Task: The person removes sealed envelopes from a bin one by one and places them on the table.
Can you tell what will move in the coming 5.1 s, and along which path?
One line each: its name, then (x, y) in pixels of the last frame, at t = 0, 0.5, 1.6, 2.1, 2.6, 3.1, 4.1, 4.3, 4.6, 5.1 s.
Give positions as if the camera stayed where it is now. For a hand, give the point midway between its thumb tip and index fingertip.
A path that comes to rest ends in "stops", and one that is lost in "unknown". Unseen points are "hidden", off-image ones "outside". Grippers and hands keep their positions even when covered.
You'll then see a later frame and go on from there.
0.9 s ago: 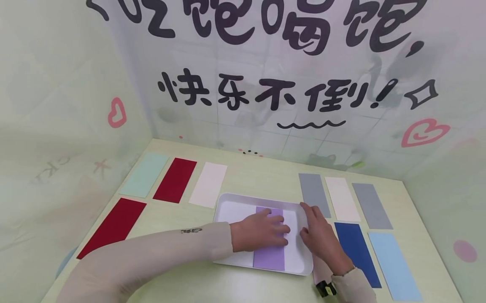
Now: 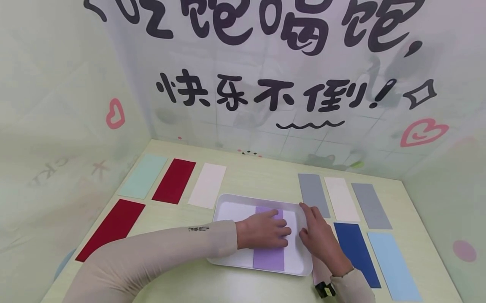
purple envelope: (269, 238) (265, 239) (263, 236) (265, 234) (262, 225) (242, 222) (174, 223) (170, 229) (163, 233) (156, 235)
left hand: (270, 238) (269, 237) (256, 236) (258, 233) (255, 219) (231, 215) (174, 220) (168, 223) (159, 229) (152, 229)

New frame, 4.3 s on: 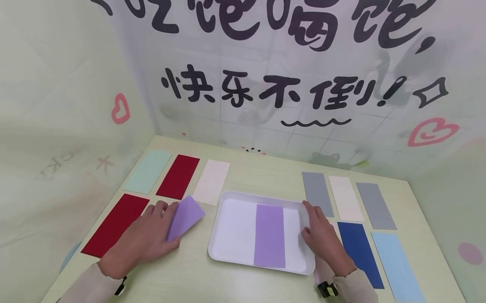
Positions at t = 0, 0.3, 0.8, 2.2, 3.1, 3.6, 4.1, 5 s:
purple envelope: (174, 226) (166, 229) (159, 231) (157, 226) stops
left hand: (171, 219) (162, 225) (155, 225) (184, 207) (255, 222) (277, 233) (283, 237) (269, 237)

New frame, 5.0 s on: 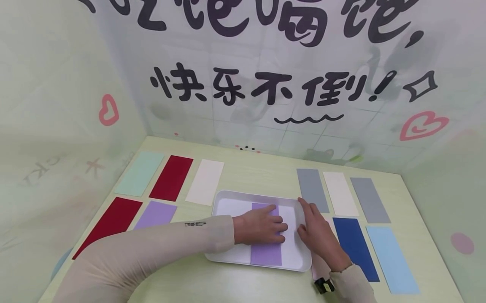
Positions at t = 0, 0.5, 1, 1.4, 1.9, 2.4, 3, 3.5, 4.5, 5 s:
purple envelope: (267, 235) (265, 234) (265, 233) (264, 233) (261, 232) (262, 230) (262, 226) (254, 222) (196, 211) (186, 221)
left hand: (264, 236) (259, 235) (258, 234) (258, 233) (258, 233) (260, 230) (261, 225) (256, 220) (203, 208) (191, 213)

